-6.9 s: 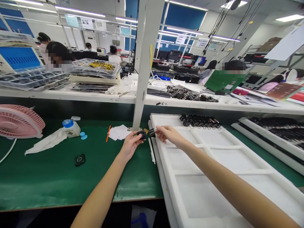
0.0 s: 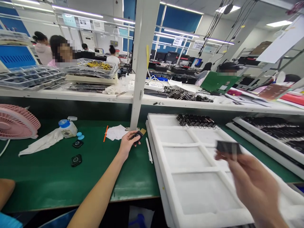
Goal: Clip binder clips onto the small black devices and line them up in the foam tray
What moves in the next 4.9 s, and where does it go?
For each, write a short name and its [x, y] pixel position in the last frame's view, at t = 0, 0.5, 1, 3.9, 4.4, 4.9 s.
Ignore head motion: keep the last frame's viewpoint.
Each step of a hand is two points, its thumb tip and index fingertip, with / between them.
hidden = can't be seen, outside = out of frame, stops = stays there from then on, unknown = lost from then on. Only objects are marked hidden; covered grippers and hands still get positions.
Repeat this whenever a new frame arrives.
small black square device: [138, 136] [139, 137] [142, 141] hidden hidden hidden
small black square device: [76, 160] [76, 160] [76, 160] [82, 158] [139, 134] [137, 137]
black binder clip: [228, 149] [152, 136] [149, 139] hidden hidden hidden
left hand: [141, 136]/[138, 132] [141, 137]/[141, 132] [146, 143]/[147, 136] [91, 154]/[84, 152] [143, 135]/[141, 131] [140, 137]/[139, 133]
right hand: [226, 158]/[224, 154] [154, 130]/[157, 139] [153, 136]/[152, 141] unknown

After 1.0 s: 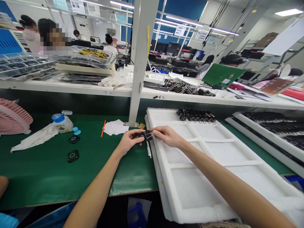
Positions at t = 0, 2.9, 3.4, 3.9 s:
small black square device: [73, 156] [77, 154] [138, 129] [136, 132]
left hand: [145, 138]/[146, 132] [87, 150]/[80, 148] [142, 131]/[139, 126] [139, 132]/[137, 128]

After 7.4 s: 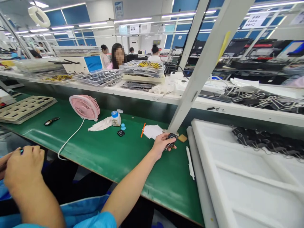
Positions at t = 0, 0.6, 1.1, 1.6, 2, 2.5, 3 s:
small black square device: [171, 137] [176, 139] [180, 141] [185, 148] [186, 149] [224, 129] [237, 130]
black binder clip: [169, 145] [173, 146] [174, 145] [178, 146] [178, 146] [214, 127] [231, 126]
black binder clip: hidden outside [199, 147] [199, 152] [197, 151] [236, 133] hidden
left hand: [178, 139]/[174, 136] [182, 140]/[177, 136] [184, 141]/[180, 136] [190, 152]/[190, 145] [191, 153]/[191, 146] [176, 133]/[173, 129] [178, 136]/[176, 133]

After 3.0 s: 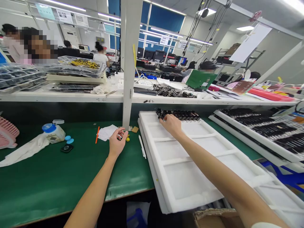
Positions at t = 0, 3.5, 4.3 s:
small black square device: [67, 148] [130, 134] [133, 135]
black binder clip: hidden [227, 147] [143, 136]
left hand: [127, 132]/[126, 129] [133, 134]/[129, 132] [134, 134]/[134, 132]
right hand: [162, 119]/[164, 120] [213, 147]/[207, 147] [148, 131]/[148, 139]

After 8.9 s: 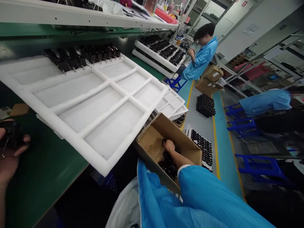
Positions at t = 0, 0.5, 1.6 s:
small black square device: [0, 139] [8, 137] [12, 143]
black binder clip: [0, 149] [4, 147] outside
black binder clip: hidden [168, 115] [26, 133]
right hand: [164, 142]/[165, 143] [170, 115]/[168, 117] [20, 125]/[35, 129]

